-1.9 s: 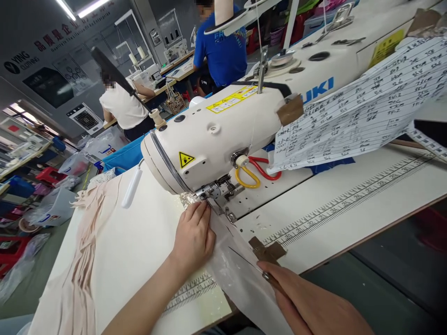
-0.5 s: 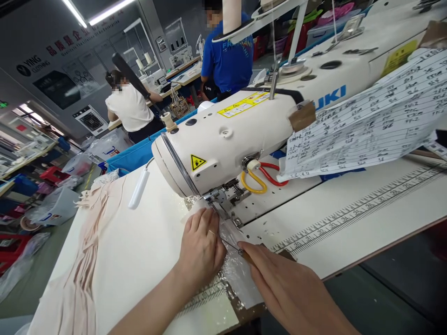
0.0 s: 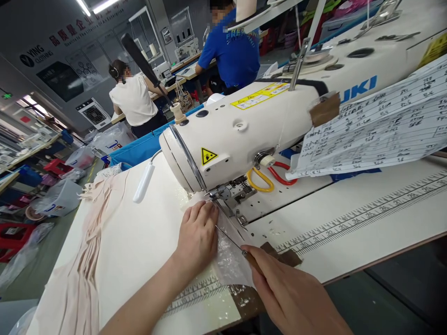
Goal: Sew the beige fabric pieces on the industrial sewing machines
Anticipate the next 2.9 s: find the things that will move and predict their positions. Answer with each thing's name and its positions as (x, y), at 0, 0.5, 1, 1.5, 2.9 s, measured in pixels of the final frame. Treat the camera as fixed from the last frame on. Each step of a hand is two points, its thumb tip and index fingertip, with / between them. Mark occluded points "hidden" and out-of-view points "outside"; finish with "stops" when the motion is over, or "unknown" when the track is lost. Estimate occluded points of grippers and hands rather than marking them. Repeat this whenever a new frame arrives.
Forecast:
wooden-handled awl: (247, 255) (270, 255) (276, 254) (276, 253) (222, 229)
sheer beige fabric piece: (227, 244) (233, 235) (230, 232) (227, 224) (187, 194)
left hand: (212, 224)/(219, 208) (226, 234)/(225, 213) (223, 239)/(225, 216) (229, 239)/(227, 218) (215, 222)/(216, 211)
right hand: (261, 262)/(243, 250) (277, 262)/(261, 250) (278, 262)/(263, 249) (280, 262)/(265, 251) (231, 242)/(222, 234)

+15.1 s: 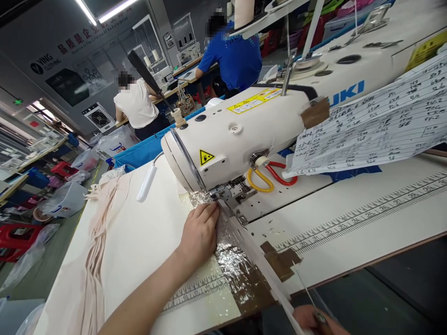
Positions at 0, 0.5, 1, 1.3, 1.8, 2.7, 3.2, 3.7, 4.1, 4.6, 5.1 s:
wooden-handled awl: hidden hidden (270, 265) (261, 255) (251, 243) (242, 263) (267, 268) (239, 223) stops
sheer beige fabric piece: (260, 261) (264, 279) (250, 283) (245, 276) (239, 270) (226, 264) (231, 253) (223, 240) stops
left hand: (210, 221)/(220, 208) (212, 219)/(220, 207) (207, 217)/(223, 208) (207, 218)/(222, 209) (210, 220)/(222, 211) (216, 219)/(216, 207) (210, 204)/(213, 210) stops

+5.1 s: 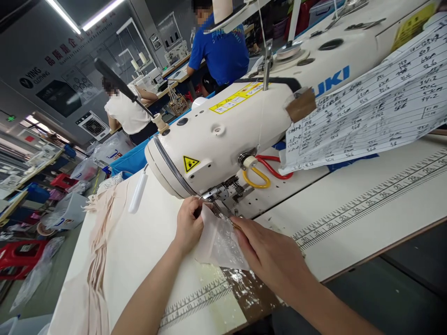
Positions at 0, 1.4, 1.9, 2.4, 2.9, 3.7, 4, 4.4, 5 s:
wooden-handled awl: (235, 225) (239, 230) (256, 254) (278, 284) (306, 323) (305, 327) (298, 321) (298, 322) (327, 306)
sheer beige fabric piece: (220, 243) (224, 250) (251, 274) (256, 282) (250, 277) stops
left hand: (206, 207)/(208, 211) (208, 213)/(219, 213) (215, 230)/(223, 215) (219, 236)/(223, 217) stops
right hand: (241, 229)/(231, 219) (249, 237)/(238, 229) unknown

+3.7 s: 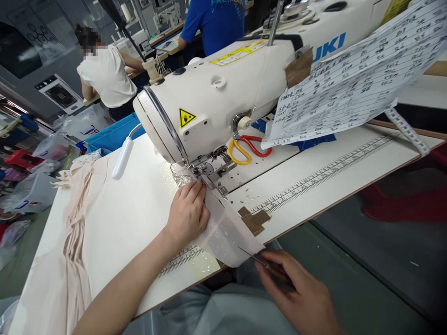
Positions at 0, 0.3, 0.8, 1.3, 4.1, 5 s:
wooden-handled awl: (266, 264) (261, 261) (261, 262) (284, 248) hidden (238, 218)
sheer beige fabric piece: (229, 234) (228, 232) (228, 233) (228, 233) (232, 228) (219, 215)
left hand: (204, 203)/(208, 187) (205, 203)/(209, 186) (205, 203)/(207, 186) (204, 202)/(208, 186) (208, 204)/(207, 185) (200, 198)/(201, 179)
right hand: (263, 263)/(262, 261) (260, 258)/(256, 258) (262, 257)/(258, 257) (275, 253)/(276, 264) unknown

